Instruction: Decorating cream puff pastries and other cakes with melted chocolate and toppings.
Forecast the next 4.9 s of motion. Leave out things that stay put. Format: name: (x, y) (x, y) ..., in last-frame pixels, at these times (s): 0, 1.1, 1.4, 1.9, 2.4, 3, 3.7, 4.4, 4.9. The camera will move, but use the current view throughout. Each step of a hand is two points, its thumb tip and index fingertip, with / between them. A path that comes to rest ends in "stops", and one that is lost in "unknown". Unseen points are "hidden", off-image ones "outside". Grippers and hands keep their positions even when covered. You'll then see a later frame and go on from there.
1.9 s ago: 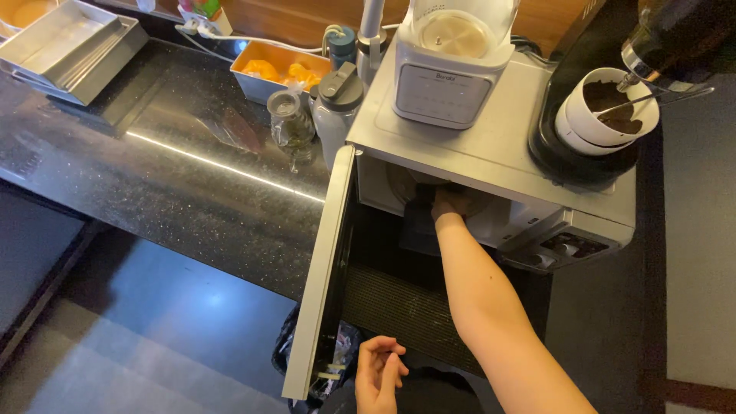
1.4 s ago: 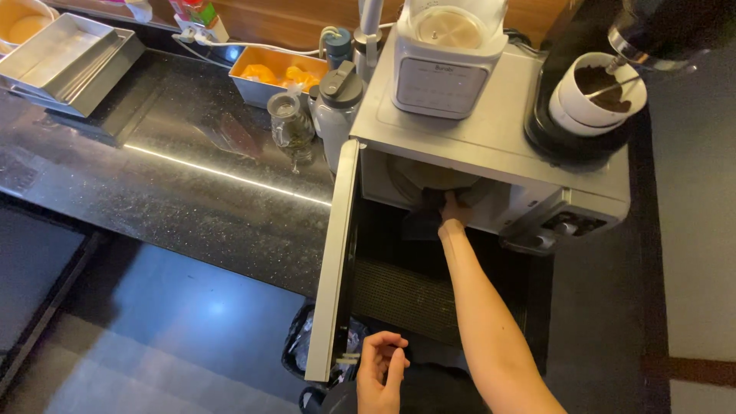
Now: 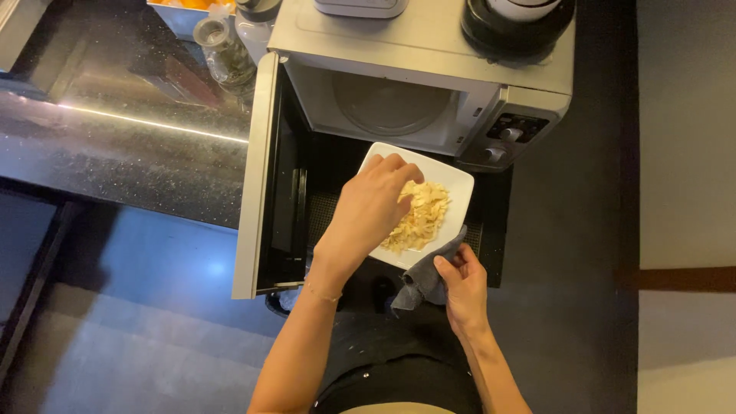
white square plate of almond flakes: (412, 207) (399, 205) (395, 202) (393, 207) (395, 207) (388, 204) (389, 184) (386, 220) (260, 253)
gray cloth: (423, 279) (416, 280) (417, 279) (412, 281) (411, 283) (403, 279) (388, 256) (404, 304) (341, 348)
microwave door: (269, 178) (269, 178) (269, 178) (269, 178) (269, 178) (269, 178) (269, 178) (231, 225) (252, 115)
left hand: (410, 201)/(417, 182) (398, 203)/(406, 187) (399, 208)/(402, 194) (391, 203)/(395, 190) (403, 217)/(409, 202) (402, 216)/(404, 204) (279, 254)/(258, 226) (202, 303)/(191, 278) (145, 337)/(169, 316)
right hand: (438, 258)/(440, 243) (430, 256)/(430, 242) (430, 254)/(431, 239) (427, 256)/(427, 240) (427, 256)/(428, 241) (418, 255)/(420, 243) (413, 228)/(415, 214) (425, 271)/(435, 244) (338, 342)/(344, 283)

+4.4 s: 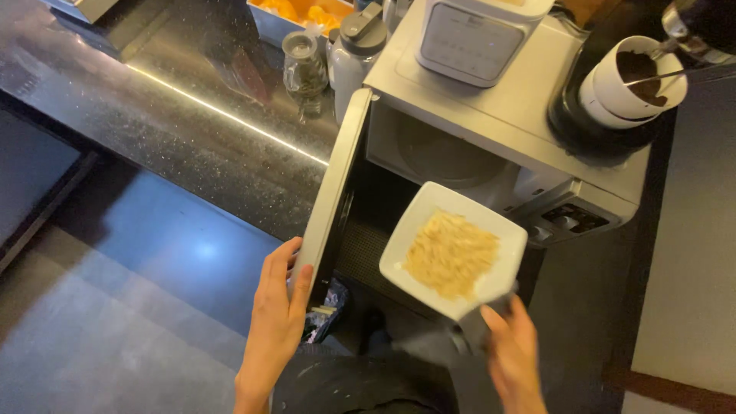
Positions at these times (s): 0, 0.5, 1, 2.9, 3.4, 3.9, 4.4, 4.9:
white square plate of almond flakes: (453, 251) (343, 242) (234, 124) (259, 156) stops
gray cloth: (454, 337) (402, 356) (194, 179) (224, 182) stops
microwave door: (335, 207) (391, 120) (355, 213) stops
white bowl of melted chocolate: (642, 78) (642, 78) hidden (622, 88) (628, 68) (600, 219) (158, 389) outside
long metal spoon: (673, 74) (673, 74) (673, 74) (673, 74) (715, 46) (717, 188) (139, 360) outside
left hand: (305, 267)/(294, 242) (222, 285)/(242, 274) (184, 162)/(202, 152) unknown
right hand: (486, 310)/(497, 288) (412, 348)/(420, 294) (244, 169)/(257, 157) (614, 98)/(735, 81) (667, 57)/outside (621, 259)/outside outside outside

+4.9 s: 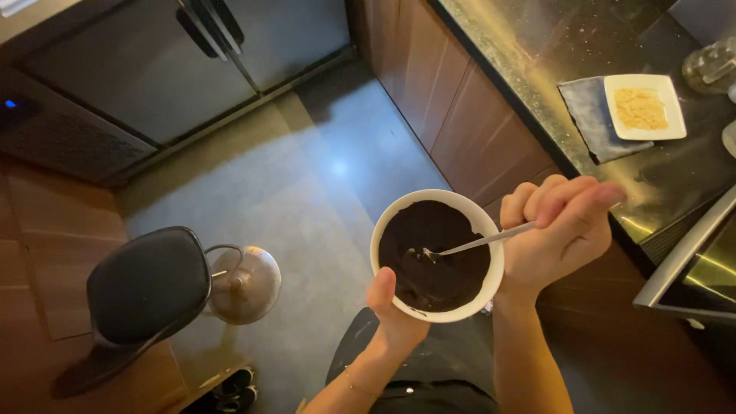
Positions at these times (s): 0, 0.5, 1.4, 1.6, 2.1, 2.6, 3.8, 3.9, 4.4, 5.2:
microwave door: (696, 262) (696, 262) (696, 262) (696, 262) (696, 262) outside outside outside outside outside
white bowl of melted chocolate: (437, 255) (448, 139) (717, 38) outside outside outside outside outside outside hidden
long metal spoon: (489, 239) (589, 99) (649, 174) (672, 195) (657, 87) stops
left hand: (383, 271)/(423, 236) (404, 145)/(428, 131) (696, 1)/(705, 24) outside outside outside outside outside outside outside
right hand: (624, 196)/(548, 229) (731, 79)/(661, 85) (641, 202)/(629, 193) (661, 208)/(647, 201) outside outside outside outside outside outside

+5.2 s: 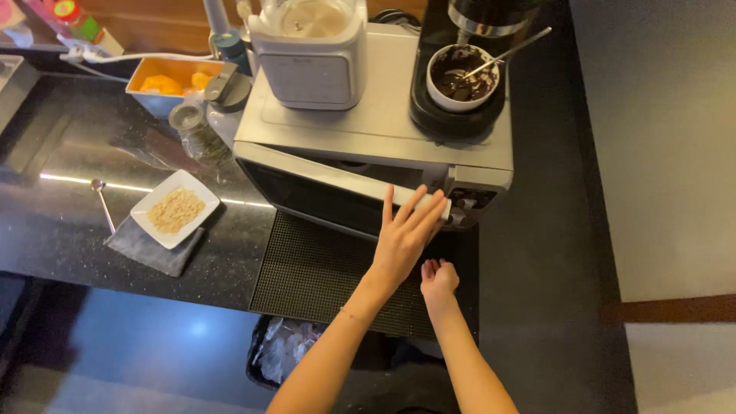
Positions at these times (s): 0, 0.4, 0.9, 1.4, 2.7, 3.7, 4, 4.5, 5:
microwave door: (339, 193) (342, 186) (339, 181) (341, 184) (387, 241) stops
microwave timer knob: (457, 219) (457, 219) (457, 219) (457, 219) (456, 219) (431, 272) (431, 272) hidden hidden
left hand: (436, 225)/(441, 200) (444, 198)/(449, 172) (437, 192)/(446, 162) (441, 188)/(447, 161) (396, 254)/(389, 242) outside/(221, 405) outside outside outside
right hand: (437, 261)/(432, 255) (422, 228)/(407, 210) (407, 212)/(403, 191) (416, 202)/(405, 186) (447, 220)/(456, 227) (300, 361)/(300, 367) (212, 399)/(209, 407) (203, 321)/(210, 320) (208, 237)/(222, 219)

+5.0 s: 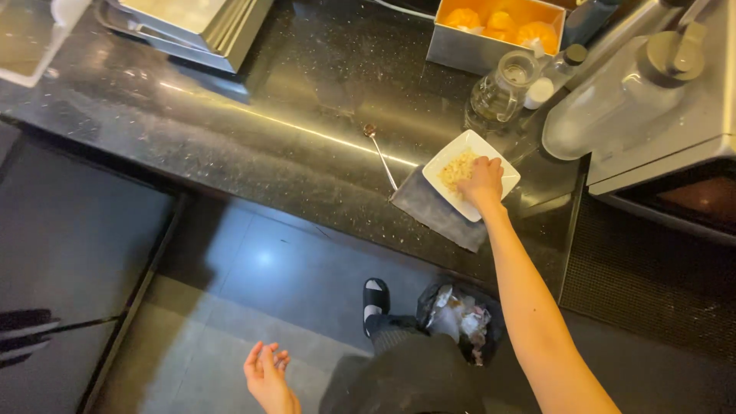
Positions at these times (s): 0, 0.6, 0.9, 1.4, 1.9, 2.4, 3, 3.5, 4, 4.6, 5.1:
left hand: (268, 351)/(261, 345) (268, 273)/(272, 277) (268, 236)/(270, 237) (474, 179)/(490, 175) (490, 184)/(494, 177) (486, 183)/(486, 182) (451, 158)/(455, 152) (414, 117)/(417, 114) (394, 397)/(393, 399) outside outside
right hand: (460, 185)/(476, 165) (484, 174)/(496, 151) (501, 173)/(509, 161) (503, 181)/(507, 171) (503, 185)/(510, 170) (501, 186)/(504, 177) (489, 165)/(493, 154) (477, 167)/(477, 163) (327, 251)/(325, 242) (185, 361)/(190, 346) (283, 224)/(279, 222)

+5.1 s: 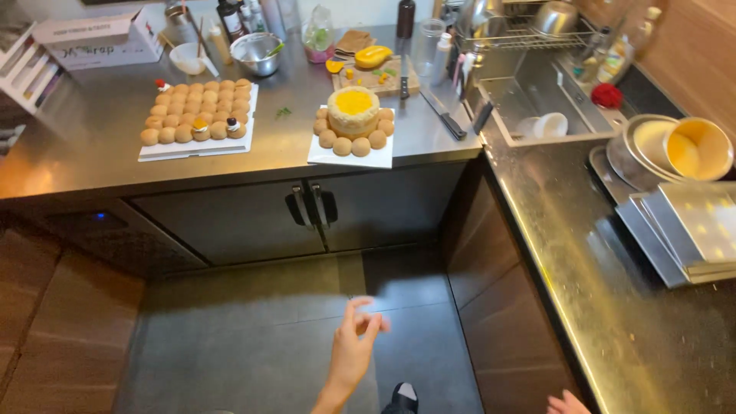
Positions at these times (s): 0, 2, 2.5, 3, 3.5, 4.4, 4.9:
round mango cake with puffs on white board: (353, 124) (186, 112) (58, 137) (91, 144) (97, 136) (94, 150) (96, 148)
left hand: (380, 319)/(372, 307) (127, 152)/(145, 154) (21, 183)/(39, 187) (53, 173)/(69, 178) (46, 164)/(60, 169) (53, 173)/(31, 175) (60, 205)/(42, 206)
right hand: (565, 381)/(553, 369) (250, 127)/(248, 136) (119, 140)/(122, 151) (135, 147)/(139, 158) (140, 150)/(143, 154) (228, 143)/(241, 136) (224, 140)/(237, 118)

